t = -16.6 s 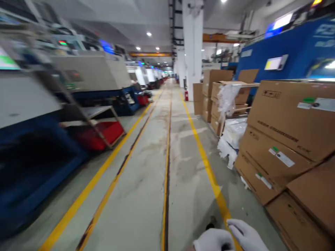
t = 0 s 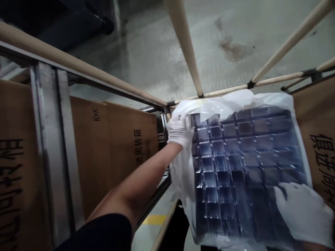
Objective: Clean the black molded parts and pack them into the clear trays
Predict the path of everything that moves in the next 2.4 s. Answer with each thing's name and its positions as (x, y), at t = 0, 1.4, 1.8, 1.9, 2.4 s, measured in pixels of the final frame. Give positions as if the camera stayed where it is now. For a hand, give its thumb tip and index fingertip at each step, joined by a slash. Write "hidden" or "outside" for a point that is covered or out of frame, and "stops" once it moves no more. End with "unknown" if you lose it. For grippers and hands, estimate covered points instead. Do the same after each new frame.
white plastic bag: (191, 115) (181, 121) (182, 128) (184, 129) (181, 131)
left hand: (191, 125)/(186, 110) (186, 111)/(187, 111) (186, 114)/(188, 115) stops

